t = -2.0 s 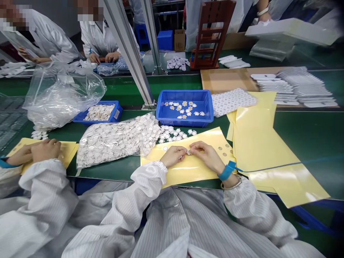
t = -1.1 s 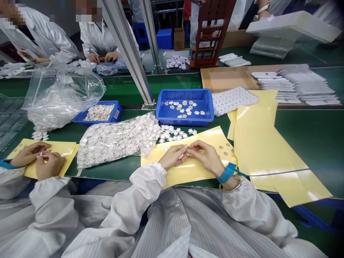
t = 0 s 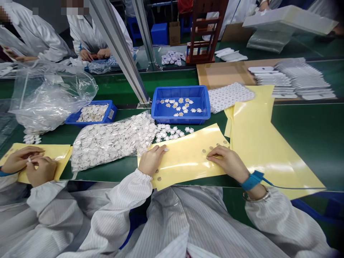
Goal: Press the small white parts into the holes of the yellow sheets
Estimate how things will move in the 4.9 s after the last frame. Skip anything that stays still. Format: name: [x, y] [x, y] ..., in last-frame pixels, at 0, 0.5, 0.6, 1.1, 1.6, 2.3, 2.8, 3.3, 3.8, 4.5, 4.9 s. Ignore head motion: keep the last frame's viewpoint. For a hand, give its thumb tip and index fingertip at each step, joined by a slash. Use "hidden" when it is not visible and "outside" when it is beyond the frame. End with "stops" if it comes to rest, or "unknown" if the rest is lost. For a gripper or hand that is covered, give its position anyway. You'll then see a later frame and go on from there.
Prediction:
white flower-shaped part: [166, 149] [179, 153] [184, 155] [184, 154] [184, 155] [180, 99] hidden hidden hidden hidden hidden
white flower-shaped part: hidden hidden hidden hidden hidden hidden hidden [172, 135] [186, 152] stops
left hand: [164, 151]/[165, 147] [179, 151]/[176, 161] [184, 152]/[181, 162] [185, 152]/[184, 163] [186, 152]/[184, 162] [182, 98]/[180, 101] [173, 133]/[176, 132] [172, 136]/[172, 136] [185, 152]/[187, 149] stops
right hand: [207, 157]/[209, 158] [208, 154]/[211, 155] [205, 151]/[207, 152] [186, 152]/[187, 153] [185, 152]/[187, 154] [203, 136]/[202, 137] [206, 150]/[207, 151] [204, 149]/[204, 149] [204, 148]/[205, 150] [201, 146]/[202, 147] [188, 149]/[189, 151]

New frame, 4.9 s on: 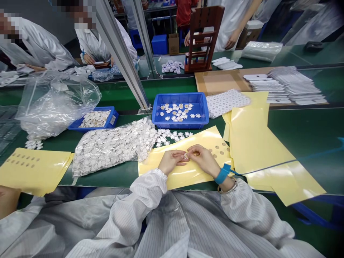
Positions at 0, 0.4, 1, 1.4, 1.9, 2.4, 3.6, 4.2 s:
white flower-shaped part: hidden hidden hidden hidden [178, 138] [183, 144] [189, 154] hidden
left hand: [187, 156]/[187, 154] [187, 155]/[187, 154] [186, 149]/[187, 153] [176, 141]/[179, 139] [176, 139]/[177, 137] [183, 142]/[184, 148] [190, 150]/[191, 156] [182, 140]/[183, 143]
right hand: [188, 153]/[189, 156] [189, 154]/[189, 156] [185, 152]/[185, 156] [209, 148]/[207, 150] [212, 149]/[212, 151] [211, 149]/[213, 150] [190, 151]/[193, 152] [207, 145]/[203, 146]

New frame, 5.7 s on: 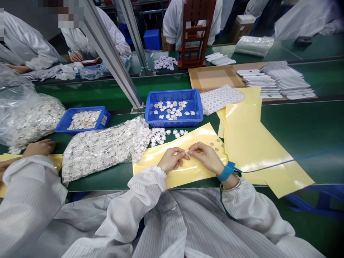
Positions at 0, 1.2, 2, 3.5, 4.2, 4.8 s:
white flower-shaped part: [187, 153] [179, 155] hidden hidden hidden hidden
white flower-shaped part: hidden hidden [168, 136] [193, 152] hidden hidden
left hand: [185, 153]/[186, 155] [183, 141]/[186, 152] [169, 137]/[171, 140] [194, 151]/[197, 156] [182, 135]/[183, 137] [175, 135]/[176, 134]
right hand: [189, 151]/[190, 152] [186, 151]/[182, 149] [213, 143]/[213, 145] [195, 150]/[196, 150] [213, 147]/[212, 146] [216, 149]/[216, 150]

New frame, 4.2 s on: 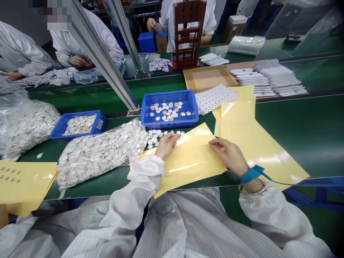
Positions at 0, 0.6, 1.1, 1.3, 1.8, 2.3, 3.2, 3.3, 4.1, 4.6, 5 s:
white flower-shaped part: hidden [173, 137] [192, 150] [191, 152] [191, 154] [191, 154] [191, 154] [191, 154] hidden hidden hidden
white flower-shaped part: hidden hidden hidden hidden hidden hidden hidden hidden hidden [175, 138] [191, 153]
left hand: [178, 137]/[180, 138] [171, 137]/[173, 136] [192, 150]/[191, 154] [192, 152]/[191, 156] [193, 153]/[192, 158] [190, 153]/[191, 158] [192, 153]/[191, 158] [191, 152]/[190, 158] [173, 139]/[174, 137] [175, 139]/[177, 141] [192, 153]/[193, 158]
right hand: [210, 147]/[208, 146] [213, 149]/[213, 150] [210, 153]/[211, 150] [211, 156]/[210, 156] [212, 156]/[214, 157] [192, 153]/[193, 155] [190, 154]/[193, 150] [190, 154]/[191, 151] [214, 147]/[214, 148] [213, 147]/[214, 148] [215, 148]/[216, 149]

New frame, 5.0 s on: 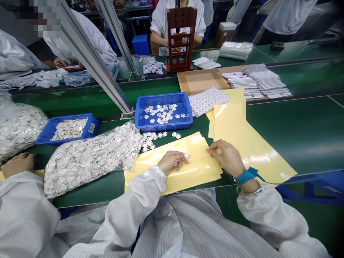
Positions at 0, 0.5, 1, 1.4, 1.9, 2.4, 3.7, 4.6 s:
left hand: [187, 155]/[188, 160] [186, 154]/[188, 162] [186, 154]/[188, 162] [187, 153]/[188, 162] [184, 139]/[185, 155] [174, 138]/[175, 134] [170, 135]/[167, 135] [184, 151]/[182, 160]
right hand: [209, 149]/[211, 151] [188, 154]/[189, 155] [188, 154]/[189, 155] [186, 155]/[190, 153] [190, 149]/[188, 146] [212, 155]/[213, 156] [212, 156]/[214, 157] [184, 148]/[182, 139]

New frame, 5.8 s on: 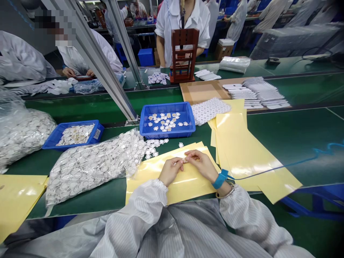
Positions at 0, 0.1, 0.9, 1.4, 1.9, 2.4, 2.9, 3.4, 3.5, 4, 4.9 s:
white flower-shaped part: [181, 145] [181, 145] [181, 145] [172, 148] [158, 152] [144, 187] [142, 187] [142, 187] [142, 188] [142, 187] hidden
left hand: [185, 160]/[184, 167] [186, 160]/[186, 165] [168, 108]/[170, 113] [179, 149]/[183, 147] [160, 152]/[161, 154] [143, 187]/[147, 186] [141, 186]/[146, 186] [142, 186]/[146, 187] [142, 186]/[146, 186] [141, 186]/[146, 186] [145, 160]/[147, 160]
right hand: [186, 157]/[188, 159] [185, 158]/[188, 157] [193, 146]/[190, 140] [189, 158]/[186, 156] [200, 161]/[198, 154] [152, 194]/[153, 194] [153, 193]/[153, 195] [146, 184]/[148, 185] [144, 184]/[146, 185] [144, 184]/[147, 185] [155, 200]/[156, 198]

